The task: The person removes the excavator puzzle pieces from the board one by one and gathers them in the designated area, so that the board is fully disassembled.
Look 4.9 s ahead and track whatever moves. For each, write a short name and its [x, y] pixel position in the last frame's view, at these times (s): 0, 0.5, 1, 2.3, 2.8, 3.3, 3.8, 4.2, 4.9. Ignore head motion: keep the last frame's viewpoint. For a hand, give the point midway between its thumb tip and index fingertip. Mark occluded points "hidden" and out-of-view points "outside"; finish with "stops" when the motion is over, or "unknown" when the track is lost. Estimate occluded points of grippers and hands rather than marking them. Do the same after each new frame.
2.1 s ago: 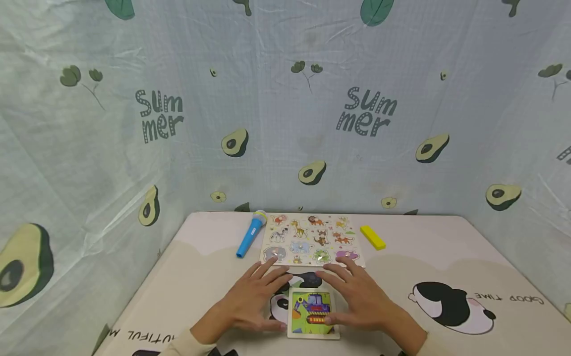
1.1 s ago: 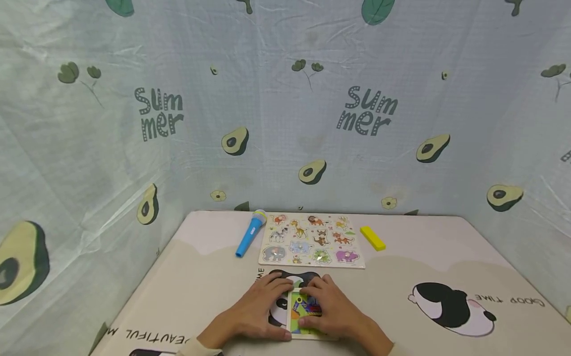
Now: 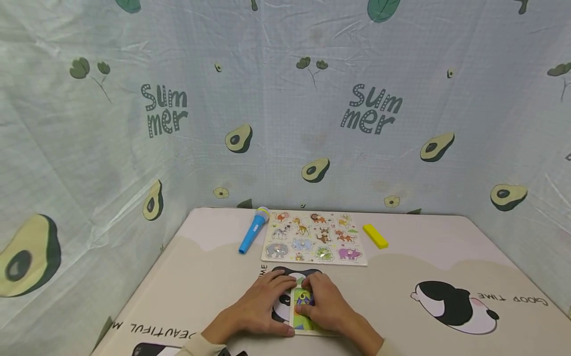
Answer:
green corner jigsaw piece with excavator arm: [302, 296] [302, 294] [307, 288] [344, 276] stops
right hand: [294, 297] [297, 291] [303, 284] [341, 272] [340, 274] [337, 271] [318, 277] [306, 292] [301, 299]

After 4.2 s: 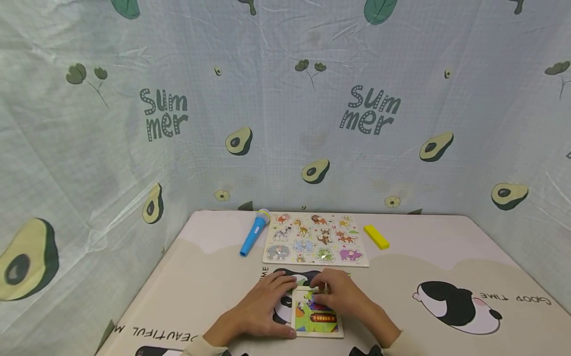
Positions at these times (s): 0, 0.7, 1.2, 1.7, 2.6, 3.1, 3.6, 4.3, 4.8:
green edge jigsaw piece with cab window: [313, 296] [315, 295] [315, 295] [315, 296] [314, 292] [328, 278] [344, 269] [360, 274] [358, 276]
right hand: [307, 293] [302, 301] [304, 301] [302, 301] [305, 292] [320, 274] [340, 267] [355, 272] [355, 272]

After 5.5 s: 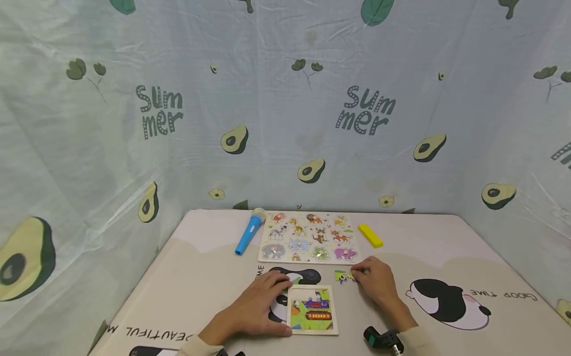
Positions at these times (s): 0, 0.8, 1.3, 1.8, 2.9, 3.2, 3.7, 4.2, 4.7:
green corner jigsaw piece with cab rear: [323, 295] [323, 295] [323, 295] [325, 295] [324, 291] [332, 286] [363, 267] [372, 272] [372, 274]
right hand: [349, 270] [332, 272] [313, 295] [313, 299] [314, 290] [326, 281] [358, 265] [369, 268] [369, 269]

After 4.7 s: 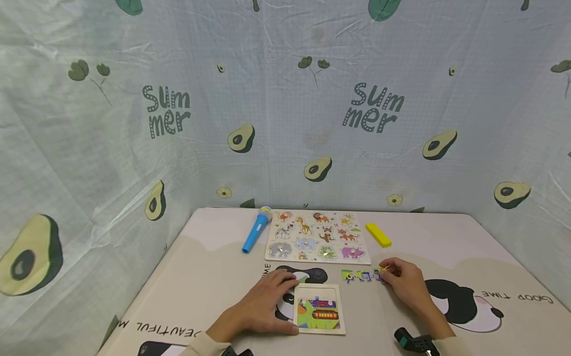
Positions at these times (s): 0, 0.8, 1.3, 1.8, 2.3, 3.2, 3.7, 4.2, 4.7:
right hand: [377, 269] [377, 272] [378, 271] [349, 267] [305, 288] [301, 305] stops

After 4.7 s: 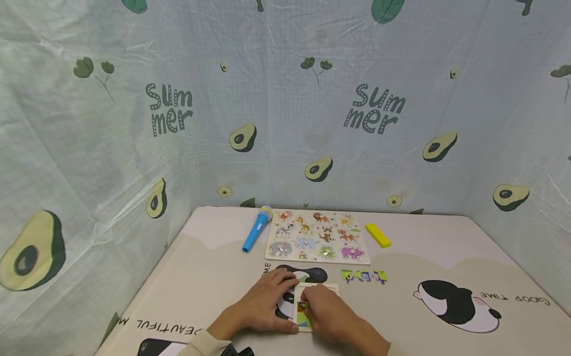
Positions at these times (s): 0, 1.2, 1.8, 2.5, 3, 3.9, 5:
green edge jigsaw piece with orange bucket: [303, 306] [338, 286] [348, 284] [348, 287] [349, 288] hidden [353, 288]
right hand: [299, 308] [335, 282] [346, 282] [347, 284] [347, 286] [338, 286] [312, 302]

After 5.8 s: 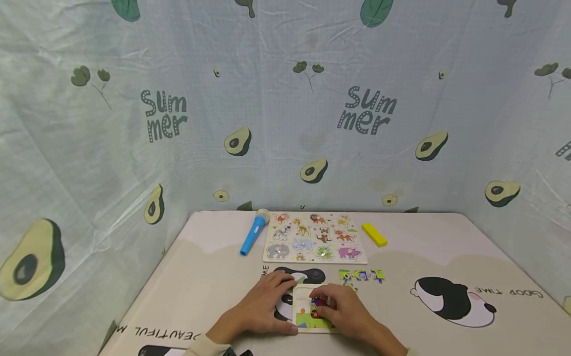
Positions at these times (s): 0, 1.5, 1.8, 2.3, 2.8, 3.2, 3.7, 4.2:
purple and orange excavator body jigsaw piece: [317, 307] [362, 283] [366, 286] stops
right hand: [309, 302] [356, 277] [361, 278] stops

